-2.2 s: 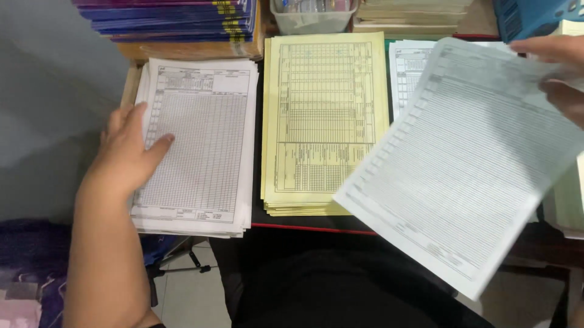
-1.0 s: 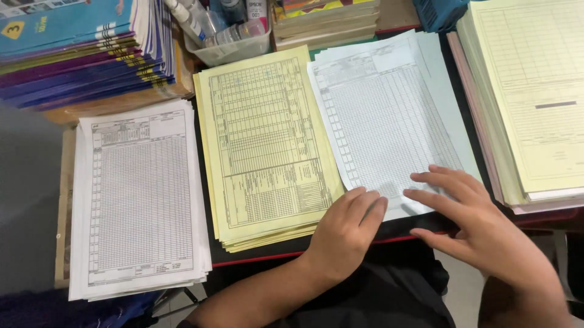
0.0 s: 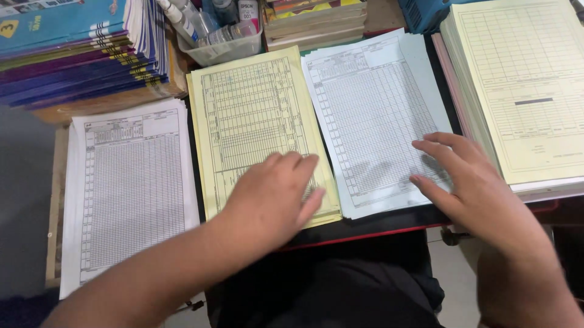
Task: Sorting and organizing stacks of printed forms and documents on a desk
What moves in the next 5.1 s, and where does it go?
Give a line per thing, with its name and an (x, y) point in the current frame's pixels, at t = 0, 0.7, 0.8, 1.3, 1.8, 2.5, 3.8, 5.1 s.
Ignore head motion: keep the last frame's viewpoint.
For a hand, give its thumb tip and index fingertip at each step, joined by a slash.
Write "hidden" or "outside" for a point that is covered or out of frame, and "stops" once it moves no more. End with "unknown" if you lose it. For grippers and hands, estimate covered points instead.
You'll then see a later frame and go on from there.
left hand: (325, 192)/(315, 163) (307, 123)/(325, 84) (303, 122)/(325, 85) (331, 111)/(326, 70) (335, 97)/(329, 53) (325, 80)/(321, 34) (359, 192)/(360, 148) (334, 279)/(356, 247)
right hand: (415, 180)/(413, 146) (449, 95)/(436, 67) (446, 96)/(435, 67) (436, 96)/(426, 59) (434, 85)/(422, 62) (442, 60)/(427, 31) (447, 135)/(439, 107) unknown

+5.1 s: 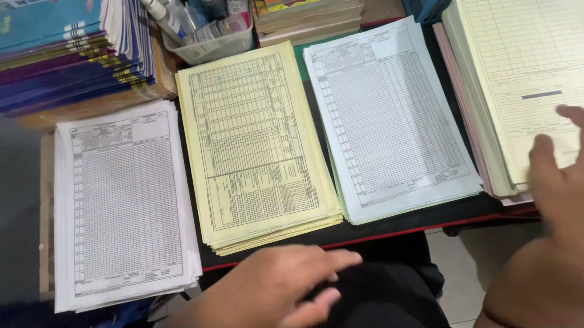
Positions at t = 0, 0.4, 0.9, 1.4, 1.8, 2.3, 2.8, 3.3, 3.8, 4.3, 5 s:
yellow form with black bar: (535, 84) (546, 84) (537, 85) (533, 84) (558, 80) outside outside outside outside outside outside
left hand: (332, 293)/(354, 258) (274, 237)/(280, 231) (271, 234)/(278, 231) (273, 233)/(277, 228) (270, 232)/(275, 227) (394, 303)/(379, 295) (518, 162)/(533, 157) (525, 159)/(530, 148) (529, 155)/(527, 154) (519, 165)/(520, 164) (533, 162)/(528, 164)

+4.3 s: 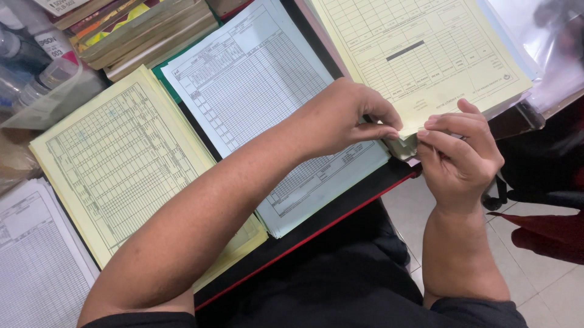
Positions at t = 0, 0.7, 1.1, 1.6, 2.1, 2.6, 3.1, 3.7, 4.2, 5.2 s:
left hand: (397, 139)/(399, 135) (404, 135)/(402, 136) (403, 133)/(405, 132) (399, 144)/(400, 134) (401, 116)/(405, 118) (391, 136)/(388, 139) (390, 151)/(400, 142) (397, 147)/(396, 148) stops
right hand: (412, 131)/(421, 137) (416, 129)/(418, 138) (418, 131)/(418, 141) (418, 127)/(423, 131) (448, 114)/(465, 121) (412, 133)/(419, 132) (406, 144)/(419, 144) (410, 142)/(416, 146) (410, 137)/(413, 145) (410, 137)/(412, 145)

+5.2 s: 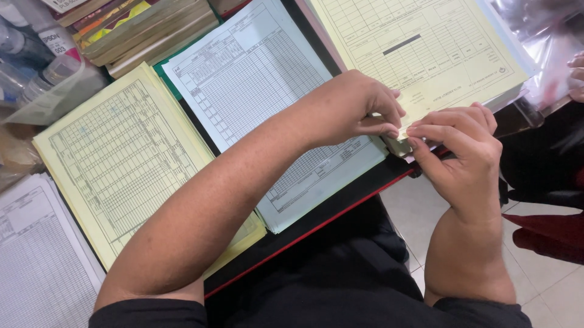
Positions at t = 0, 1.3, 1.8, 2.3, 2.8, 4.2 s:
yellow form with black bar: (400, 37) (398, 37) (398, 37) (383, 55) (174, 181) (104, 228)
left hand: (395, 136)/(398, 138) (405, 134)/(393, 139) (408, 127)/(392, 128) (377, 117)/(396, 100) (207, 230)/(212, 213) (79, 288)/(37, 290)
right hand: (408, 130)/(410, 137) (408, 130)/(409, 137) (412, 128)/(418, 130) (458, 126)/(454, 132) (301, 266)/(304, 224) (203, 244)/(190, 214)

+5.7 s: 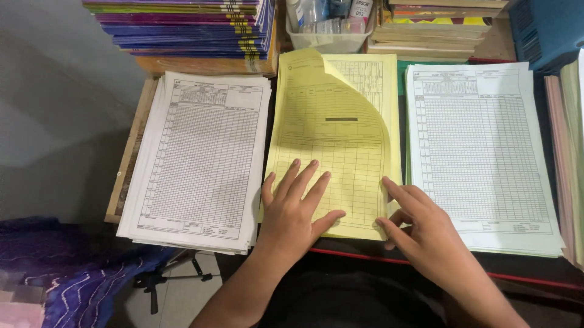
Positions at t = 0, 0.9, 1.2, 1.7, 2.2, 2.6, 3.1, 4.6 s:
yellow form with black bar: (332, 146) (333, 146) (337, 145) (322, 140) (331, 142) (332, 142) (337, 141) (342, 132)
left hand: (344, 212)/(327, 178) (350, 234)/(331, 179) (348, 239)/(328, 183) (340, 234)/(332, 191) (365, 248)/(353, 181) (333, 239)/(357, 186) (326, 172)/(283, 121) (384, 250)/(377, 196)
right hand: (379, 223)/(380, 180) (314, 158)/(304, 130) (340, 113)/(343, 80) (441, 203)/(434, 165) outside outside outside (518, 221)/(522, 214)

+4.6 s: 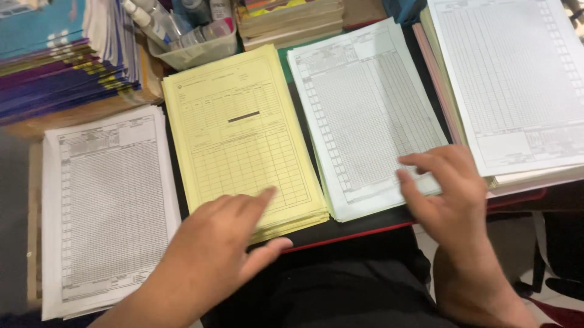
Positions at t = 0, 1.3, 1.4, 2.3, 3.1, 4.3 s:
light blue printed grid form: (516, 80) (542, 72) stops
left hand: (285, 242)/(267, 191) (478, 165)/(491, 158) (471, 168)/(490, 159) (471, 169)/(485, 158) (469, 170)/(484, 157) (473, 165)/(485, 158)
right hand: (400, 172)/(403, 164) (502, 172)/(504, 154) (500, 174)/(503, 155) (494, 177)/(505, 158) (498, 175)/(502, 158) (499, 172)/(503, 156)

